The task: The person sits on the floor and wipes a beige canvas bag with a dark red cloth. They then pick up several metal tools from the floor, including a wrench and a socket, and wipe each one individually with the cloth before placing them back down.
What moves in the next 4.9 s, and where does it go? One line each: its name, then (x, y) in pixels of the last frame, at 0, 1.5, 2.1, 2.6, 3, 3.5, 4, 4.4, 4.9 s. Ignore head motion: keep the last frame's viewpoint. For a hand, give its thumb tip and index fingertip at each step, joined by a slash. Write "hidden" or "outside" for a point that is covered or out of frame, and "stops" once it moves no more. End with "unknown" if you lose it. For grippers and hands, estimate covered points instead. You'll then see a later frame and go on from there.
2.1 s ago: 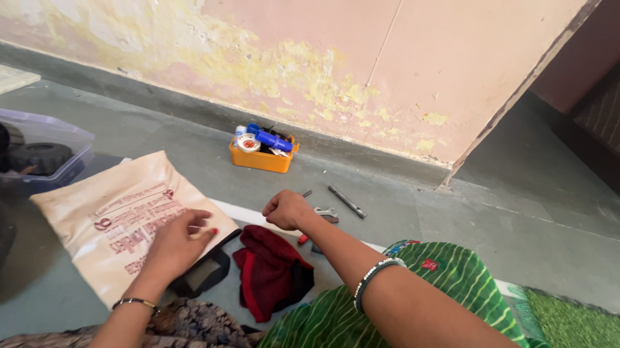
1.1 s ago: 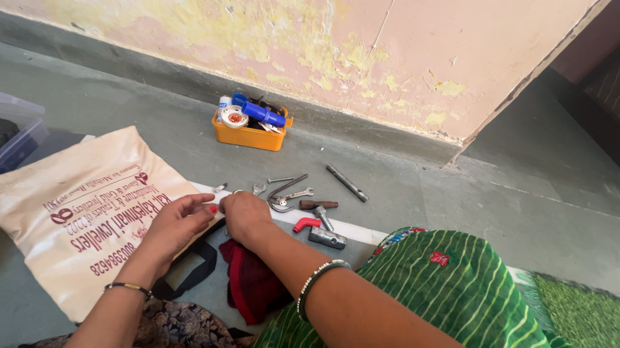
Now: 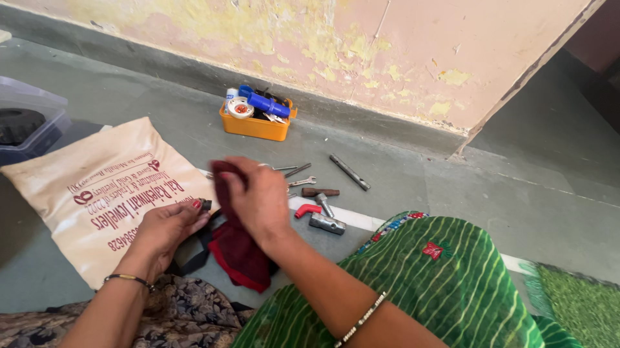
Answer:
dark red cloth: (238, 242) (231, 253) (230, 253) (226, 257) (225, 259) (216, 259) (211, 262) (209, 258) (210, 256)
small dark metal socket: (204, 205) (189, 204) hidden hidden hidden hidden hidden hidden hidden
left hand: (195, 207)/(203, 208) (178, 208)/(187, 207) (194, 214)/(201, 210) (191, 215)/(201, 219) (196, 214)/(199, 226) (182, 211)/(192, 219) (191, 211)/(187, 212) (190, 213)/(196, 215) (181, 207)/(183, 203)
right hand: (229, 176)/(229, 163) (207, 211)/(197, 187) (204, 212)/(207, 191) (200, 227)/(181, 197) (204, 221)/(211, 201) (197, 224)/(180, 192) (199, 220)/(206, 207) (197, 224)/(185, 192) (200, 212)/(208, 201)

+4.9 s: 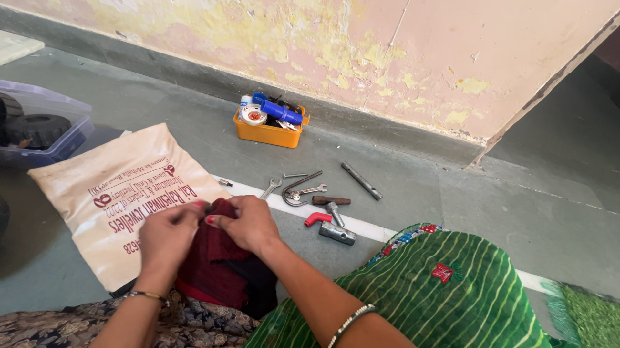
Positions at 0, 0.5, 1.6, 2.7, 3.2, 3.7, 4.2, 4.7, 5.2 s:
dark red cloth: (221, 263) (222, 267) (221, 264) (222, 257) (221, 257) (217, 253) (215, 261) (218, 280) (235, 288)
small dark metal socket: hidden hidden (206, 204) (193, 204) (192, 204) (191, 204) (204, 206) (192, 212) (181, 217)
left hand: (195, 212)/(197, 208) (207, 217)/(205, 210) (204, 213)/(205, 206) (192, 208)/(196, 205) (200, 212)/(201, 205) (187, 208)/(186, 200) (206, 207)/(206, 199) (209, 217)/(205, 210) (170, 222)/(175, 209)
right hand: (213, 219)/(221, 208) (218, 228)/(217, 209) (211, 221)/(211, 195) (220, 208)/(210, 185) (212, 212)/(214, 197) (221, 209)/(201, 188) (220, 208)/(212, 192) (217, 227)/(206, 197) (257, 227)/(254, 199)

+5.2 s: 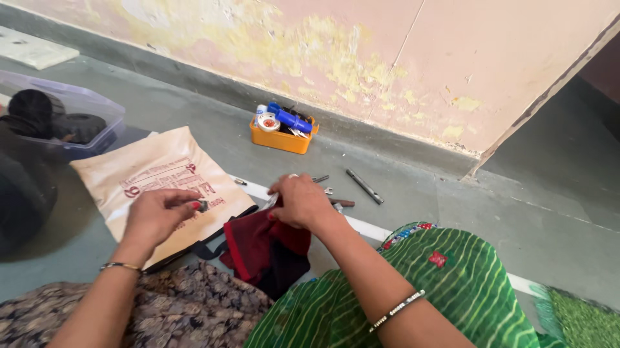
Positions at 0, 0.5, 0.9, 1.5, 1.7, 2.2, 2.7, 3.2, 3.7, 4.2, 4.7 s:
dark red cloth: (266, 246) (254, 246) (254, 246) (254, 246) (254, 246) (284, 245) (266, 251) stops
beige printed canvas bag: (160, 193) (160, 193) (147, 189) (140, 188) (144, 197) (159, 190) stops
small dark metal socket: (201, 206) (231, 216) (221, 224) hidden hidden hidden hidden hidden hidden hidden hidden
hooked dark metal rod: (320, 179) (320, 179) (320, 179) (320, 179) (320, 179) (320, 179) (320, 179) (311, 179) (300, 181) (286, 183) (250, 192)
small silver wrench: (327, 190) (327, 190) (327, 190) (327, 190) (327, 190) (327, 190) (327, 190) (319, 190) (317, 191) (314, 193) (311, 196)
left hand: (192, 209)/(197, 198) (194, 246)/(205, 219) (190, 202)/(196, 197) (178, 173)/(169, 157) (231, 195)/(226, 179) (259, 222)/(259, 202) (250, 202)/(248, 178) (247, 208)/(247, 185) (246, 210)/(245, 186) (249, 211)/(245, 189) (235, 196)/(240, 180)
right hand: (271, 216)/(269, 191) (229, 228)/(223, 210) (220, 234)/(216, 222) (192, 203)/(191, 199) (264, 209)/(257, 204) (266, 220)/(262, 207) (286, 208)/(278, 186) (283, 198)/(280, 192) (303, 175)/(292, 160) (295, 184)/(285, 171) (232, 186)/(217, 176)

